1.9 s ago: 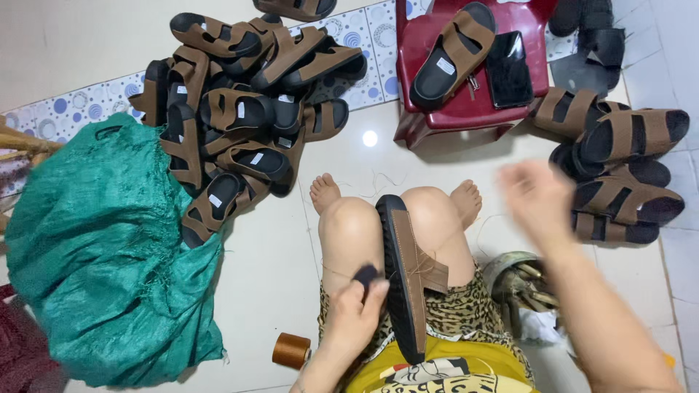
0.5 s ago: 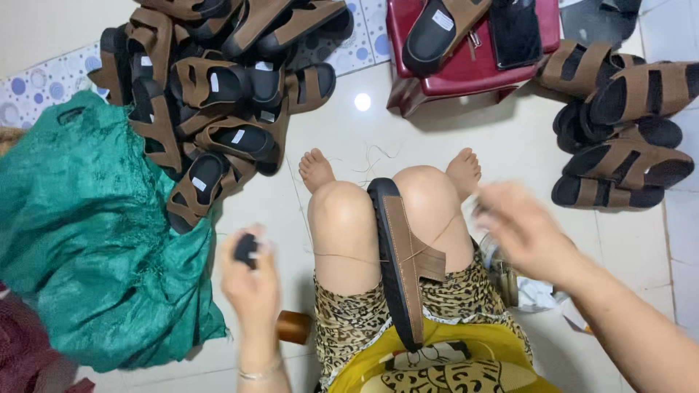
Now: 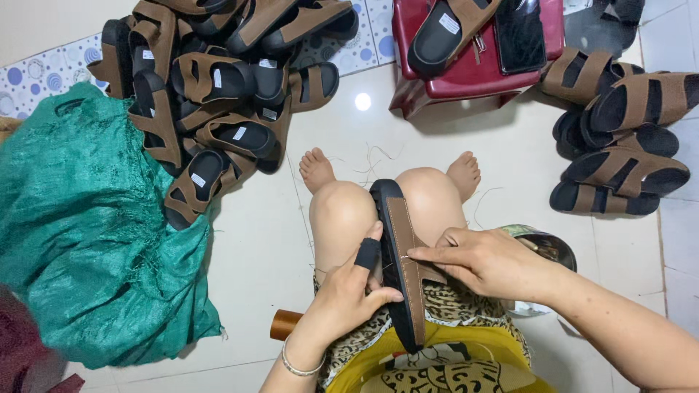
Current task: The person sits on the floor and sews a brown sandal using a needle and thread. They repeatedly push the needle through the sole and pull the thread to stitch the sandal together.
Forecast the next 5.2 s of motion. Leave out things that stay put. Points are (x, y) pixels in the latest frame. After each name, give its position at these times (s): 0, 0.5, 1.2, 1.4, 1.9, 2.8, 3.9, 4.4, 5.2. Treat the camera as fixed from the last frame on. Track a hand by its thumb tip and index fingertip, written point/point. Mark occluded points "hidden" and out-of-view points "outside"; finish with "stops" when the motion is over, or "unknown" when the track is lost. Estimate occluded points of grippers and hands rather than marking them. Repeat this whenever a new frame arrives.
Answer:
stitching awl needle: (413, 257) (413, 254) (431, 253) (426, 261) (434, 257) (423, 257) (463, 247) (445, 250) (447, 274)
brown sewing thread: (398, 267) (398, 267) (395, 275) (406, 263) (405, 265) (404, 264) (389, 257) (429, 252) (437, 267)
left hand: (402, 295)/(380, 225) (407, 291)/(379, 225) (369, 290)/(379, 290) (402, 273)/(408, 258) (390, 272)/(382, 245) (400, 276)/(388, 245) (352, 263)/(333, 235) (437, 300)/(398, 303) (431, 321)/(400, 336)
right hand: (441, 266)/(409, 253) (436, 269)/(411, 250) (435, 262)/(425, 231) (432, 270)/(421, 243) (460, 267)/(431, 251) (454, 267)/(422, 252) (439, 258)/(447, 270) (459, 263)/(444, 240) (587, 177)/(576, 185)

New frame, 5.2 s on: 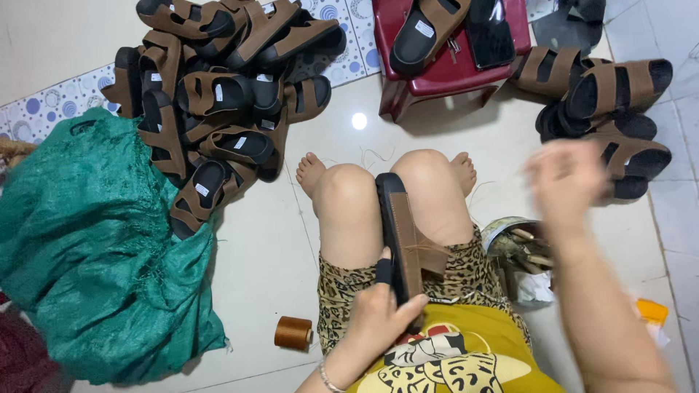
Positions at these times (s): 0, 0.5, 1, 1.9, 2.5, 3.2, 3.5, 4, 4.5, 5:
brown sandal with black sole: (402, 251) (394, 253) (391, 238) (395, 245) (393, 243) (404, 243) (401, 243) (399, 238) (401, 246) (399, 245)
stitching awl needle: (436, 248) (438, 263) (434, 203) (406, 247) (409, 244) (412, 241) (477, 245) (444, 220) (437, 229) (430, 237)
brown sewing thread: (428, 247) (364, 236) (358, 237) (424, 210) (424, 210) (399, 250) (421, 238) (423, 217) (400, 244) (412, 241)
left hand: (425, 299)/(396, 315) (306, 208)/(304, 185) (260, 198)/(272, 201) (396, 276)/(374, 212) (399, 270)/(378, 212) (397, 262)/(395, 247) (364, 249)/(366, 240) (401, 249)/(403, 274) (349, 257)/(358, 242) (359, 247)/(382, 246)
right hand: (555, 149)/(546, 157) (439, 269)/(431, 246) (420, 202)/(417, 230) (438, 258)/(407, 244) (405, 248)/(400, 241) (421, 248)/(411, 226) (483, 256)/(462, 227) (419, 227)/(425, 241) (406, 235)/(405, 238) (428, 245)/(412, 218)

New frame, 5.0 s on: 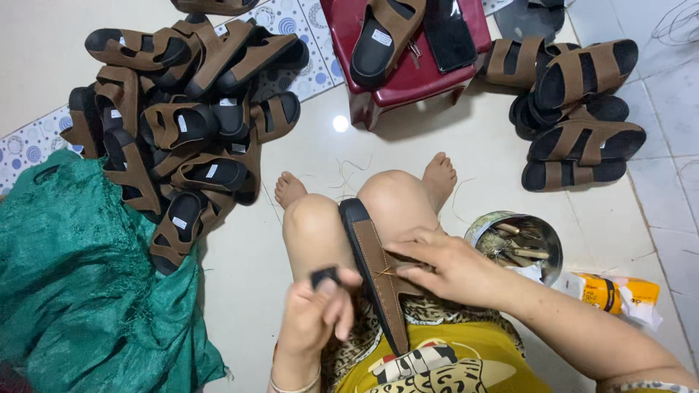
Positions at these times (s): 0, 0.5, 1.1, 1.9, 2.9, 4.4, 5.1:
stitching awl needle: (402, 265) (404, 275) (464, 191) (384, 263) (383, 262) (390, 261) (413, 266)
brown sewing thread: (384, 272) (327, 261) (380, 260) (400, 238) (358, 275) (361, 265) (341, 261)
left hand: (332, 283)/(357, 277) (248, 246)/(254, 227) (239, 261)/(225, 253) (376, 295)/(351, 239) (351, 292)/(354, 292) (347, 281)/(350, 264) (269, 254)/(281, 226)
right hand: (401, 274)/(382, 247) (382, 281)/(372, 295) (457, 200)/(444, 165) (414, 264)/(380, 260) (389, 269)/(374, 243) (409, 245)/(403, 247) (413, 274)/(402, 252)

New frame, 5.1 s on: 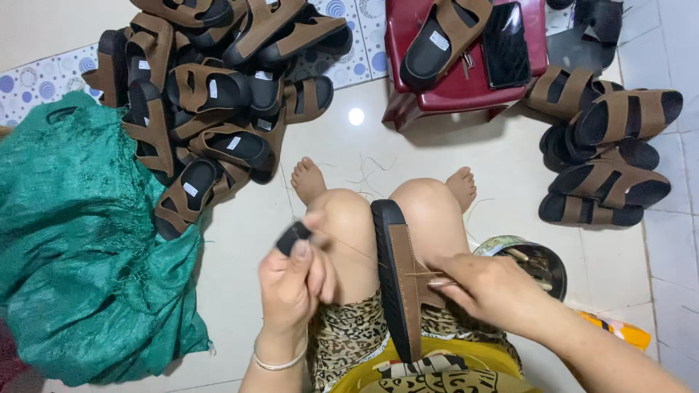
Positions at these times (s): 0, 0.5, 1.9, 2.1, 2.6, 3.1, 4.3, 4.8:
stitching awl needle: (439, 279) (441, 223) (422, 261) (409, 260) (413, 266) (428, 266) (419, 285) (423, 282)
brown sewing thread: (371, 262) (363, 261) (431, 220) (431, 220) (391, 282) (403, 274) (373, 263) (423, 260)
left hand: (307, 244)/(321, 217) (258, 218)/(271, 218) (398, 286)/(382, 239) (398, 284)/(381, 240) (383, 295)/(382, 295) (399, 288)/(396, 273) (402, 329)/(397, 337) (381, 313)/(395, 320)
right hand: (438, 288)/(430, 263) (423, 221)/(427, 259) (462, 276)/(414, 258) (416, 273)/(420, 259) (420, 276)/(405, 246) (442, 274)/(413, 249) (401, 292)/(389, 282) (529, 195)/(531, 179)

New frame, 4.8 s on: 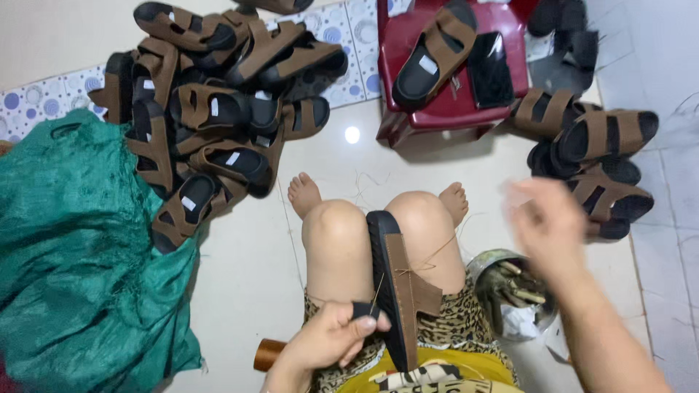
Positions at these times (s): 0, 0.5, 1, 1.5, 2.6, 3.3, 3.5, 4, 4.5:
stitching awl needle: (413, 287) (417, 283) (502, 200) (404, 266) (407, 267) (491, 263) (459, 259) (544, 255) hidden
brown sewing thread: (415, 269) (348, 254) (380, 268) (432, 245) (389, 286) (416, 256) (383, 262) (413, 261) (368, 267)
left hand: (374, 319)/(388, 327) (267, 217)/(281, 202) (244, 226)/(239, 225) (388, 292)/(371, 233) (365, 309)/(376, 312) (337, 277)/(347, 270) (309, 260)/(304, 238) (363, 281)/(348, 302) (323, 280)/(311, 256)
right hand: (513, 205)/(514, 190) (413, 291)/(401, 291) (481, 201)/(488, 169) (432, 281)/(403, 262) (411, 276)/(403, 246) (479, 275)/(462, 231) (444, 270)/(440, 284) (519, 260)/(501, 248) (422, 319)/(430, 321)

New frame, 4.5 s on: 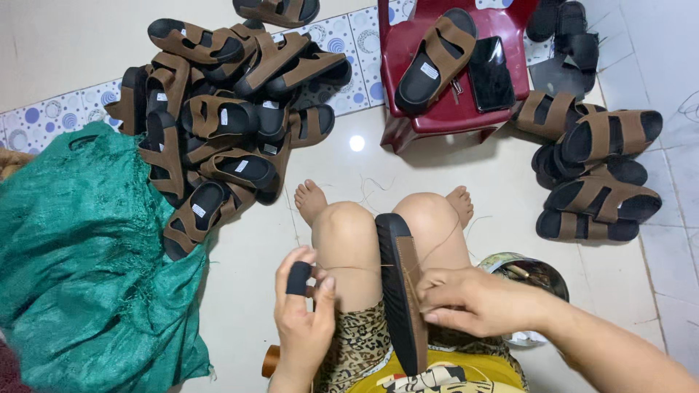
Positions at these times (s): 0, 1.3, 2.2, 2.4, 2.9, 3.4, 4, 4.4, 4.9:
brown sandal with black sole: (402, 295) (395, 284) (396, 290) (397, 288) (393, 286) (411, 292) (409, 291) (416, 290) (408, 285)
stitching awl needle: hidden (434, 279) (404, 261) (403, 260) (413, 263) (424, 265) (408, 257) (432, 259) (522, 243)
brown sewing thread: (371, 267) (357, 244) (439, 223) (439, 223) (439, 223) (439, 223) (439, 223) (400, 271) (420, 250)
left hand: (327, 280)/(316, 257) (272, 196)/(295, 191) (387, 286)/(367, 218) (392, 287)/(375, 219) (390, 280)/(375, 220) (414, 290)/(394, 239) (410, 290)/(396, 219) (377, 283)/(383, 286) (353, 247)/(354, 245)
right hand: (425, 318)/(433, 321) (423, 284)/(410, 291) (434, 275)/(405, 259) (430, 275)/(402, 258) (419, 265)/(406, 257) (441, 271)/(428, 254) (416, 267)/(411, 249) (432, 271)/(424, 241) (514, 247)/(484, 214)

